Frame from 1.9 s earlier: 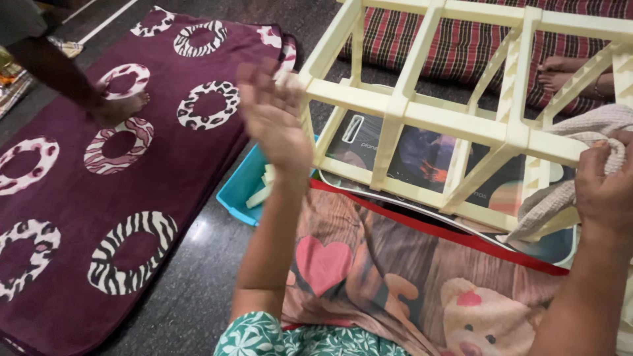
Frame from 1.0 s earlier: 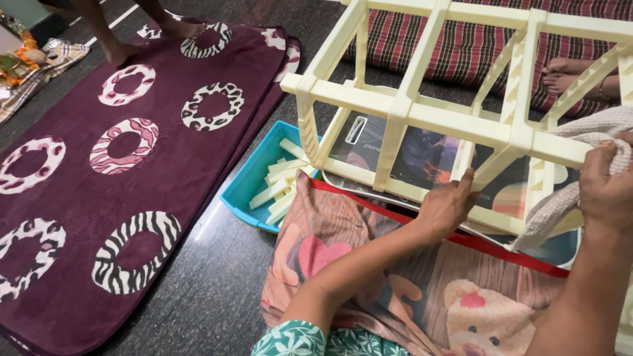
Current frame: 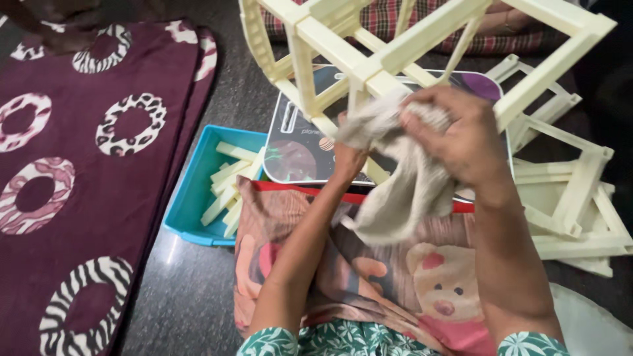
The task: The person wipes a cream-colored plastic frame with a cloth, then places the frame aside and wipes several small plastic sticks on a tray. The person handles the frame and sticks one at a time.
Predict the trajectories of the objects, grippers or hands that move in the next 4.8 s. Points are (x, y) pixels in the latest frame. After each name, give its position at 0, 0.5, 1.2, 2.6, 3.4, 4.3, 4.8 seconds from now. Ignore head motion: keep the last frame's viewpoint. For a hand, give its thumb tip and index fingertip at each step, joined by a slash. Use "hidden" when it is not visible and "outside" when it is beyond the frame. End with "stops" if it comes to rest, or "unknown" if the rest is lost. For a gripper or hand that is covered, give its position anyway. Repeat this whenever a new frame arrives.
cream plastic rack frame: (405, 64) (402, 52) (412, 48) (394, 69) (375, 77) (389, 64) (399, 90)
off-white cleaning cloth: (404, 163) (468, 118) (453, 116) (415, 123) (395, 121) (377, 122) (365, 126)
left hand: (369, 131)/(350, 114) (210, 147)/(229, 112) (262, 154)/(284, 130) (322, 164)/(283, 107) (361, 169)/(334, 131) (341, 160)/(326, 139) (326, 148)/(315, 131)
right hand: (420, 113)/(425, 97) (500, 65)/(509, 67) (493, 57)/(494, 63) (447, 83)/(453, 79) (424, 78)/(434, 69) (391, 94)/(405, 73) (360, 113)/(386, 81)

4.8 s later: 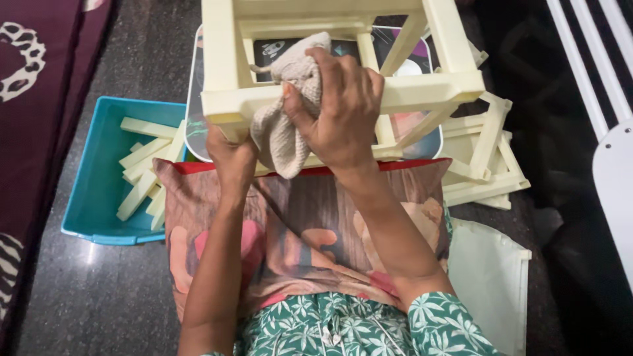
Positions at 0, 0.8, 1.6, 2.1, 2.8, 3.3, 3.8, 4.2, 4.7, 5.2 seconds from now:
cream plastic rack frame: (331, 59) (328, 72) (350, 75) (336, 82) (326, 64) (318, 69) (325, 69) (317, 74) (317, 75) (328, 78)
off-white cleaning cloth: (292, 104) (283, 114) (294, 109) (281, 124) (416, 104) (373, 123) (433, 65) (403, 62) (383, 144) (366, 139)
left hand: (253, 124)/(239, 103) (286, 245)/(262, 220) (266, 181)/(256, 151) (276, 238)/(267, 201) (249, 70)/(240, 65) (369, 84)/(346, 97) (357, 90)/(333, 104) (353, 83)/(336, 93) (352, 77)/(335, 90) (359, 78)/(341, 90)
right hand: (285, 88)/(314, 49) (287, 91)/(312, 53) (294, 96)/(319, 61) (285, 106)/(308, 69) (433, 86)/(431, 70) (388, 106)/(394, 82) (413, 43)/(431, 24) (431, 56)/(421, 45) (409, 129)/(410, 123) (378, 126)/(384, 110)

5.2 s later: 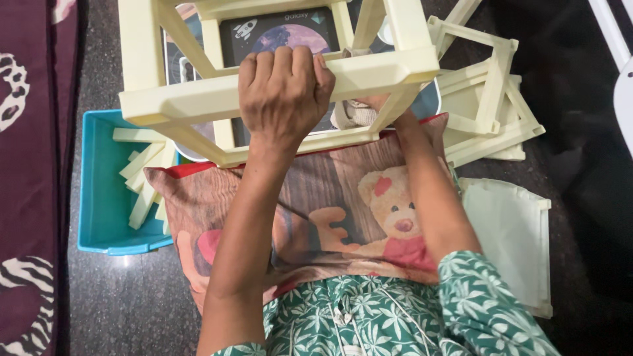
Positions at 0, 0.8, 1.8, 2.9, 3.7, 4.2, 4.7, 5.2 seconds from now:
cream plastic rack frame: (282, 59) (277, 62) (266, 48) (270, 47) stops
off-white cleaning cloth: (354, 109) (443, 71) (337, 41) (282, 54) (281, 51) (294, 49) (356, 42) (401, 24)
left hand: (316, 52)/(300, 70) (314, 55)/(300, 72) (315, 60)/(301, 76) (254, 62)/(248, 78) stops
right hand: (365, 93)/(368, 74) (415, 106)/(437, 95) (348, 63)/(352, 31) (292, 85)/(292, 51) (287, 79)/(287, 48) (299, 77)/(301, 46) (359, 60)/(365, 31) (408, 20)/outside

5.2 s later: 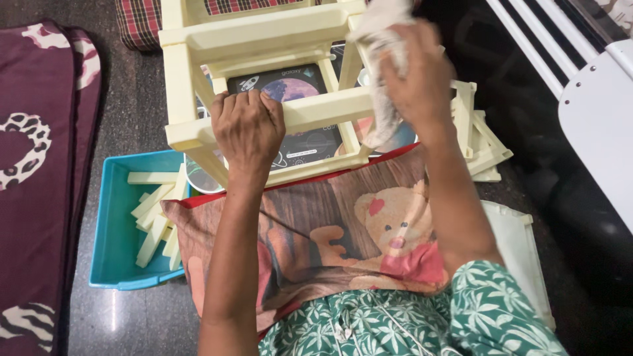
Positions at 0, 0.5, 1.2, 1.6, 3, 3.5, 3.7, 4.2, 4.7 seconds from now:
cream plastic rack frame: (279, 84) (279, 83) (279, 84) (281, 85) (264, 82) (255, 73) (265, 66) (267, 69) (270, 59)
off-white cleaning cloth: (381, 59) (363, 39) (347, 80) (276, 82) hidden hidden hidden (291, 93) (334, 71)
left hand: (263, 93)/(261, 106) (265, 95)/(260, 108) (263, 93)/(261, 109) (264, 90)/(260, 102) (155, 48)/(149, 37) (280, 103)/(274, 65) (226, 113)/(228, 75) (263, 80)/(243, 39) (278, 47)/(265, 73)
right hand: (386, 56)/(395, 32) (345, 16)/(356, 7) (350, 94)/(351, 76) (284, 105)/(284, 86) unknown

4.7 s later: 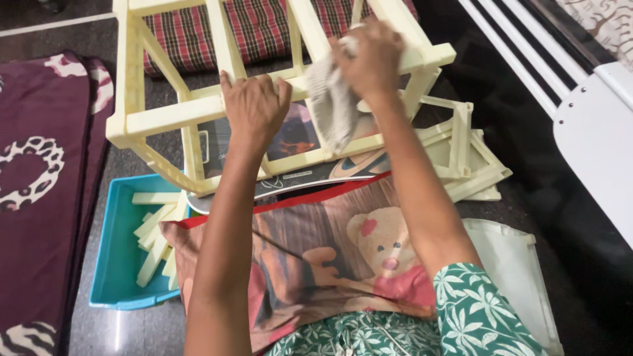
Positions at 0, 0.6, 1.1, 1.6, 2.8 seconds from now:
off-white cleaning cloth: (333, 94) (379, 71) (356, 79) (343, 79) (366, 141)
left hand: (279, 74)/(267, 97) (266, 70)/(264, 96) (265, 70)/(264, 96) (265, 70)/(262, 93) (269, 66)/(264, 86)
right hand: (331, 43)/(351, 34) (390, 31)/(399, 30) (367, 28)/(376, 32) (355, 43)/(365, 45) (381, 137)/(390, 130)

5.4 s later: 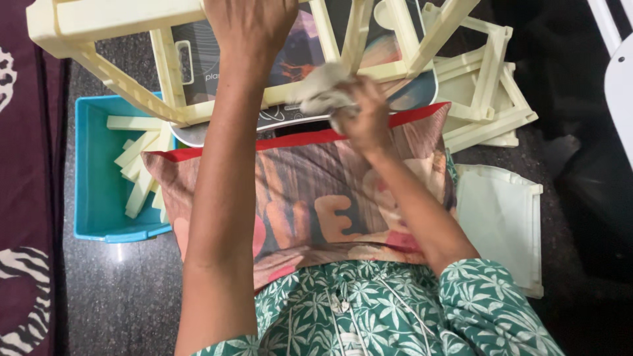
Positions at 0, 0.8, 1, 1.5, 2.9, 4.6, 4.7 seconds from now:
cream plastic rack frame: hidden hidden (281, 25) (285, 3) (280, 15) (282, 26) (282, 27)
off-white cleaning cloth: (326, 91) (354, 41) (326, 42) outside outside outside (406, 1)
right hand: (345, 108)/(339, 86) (355, 41)/(362, 25) (335, 64)/(332, 41) outside outside outside outside

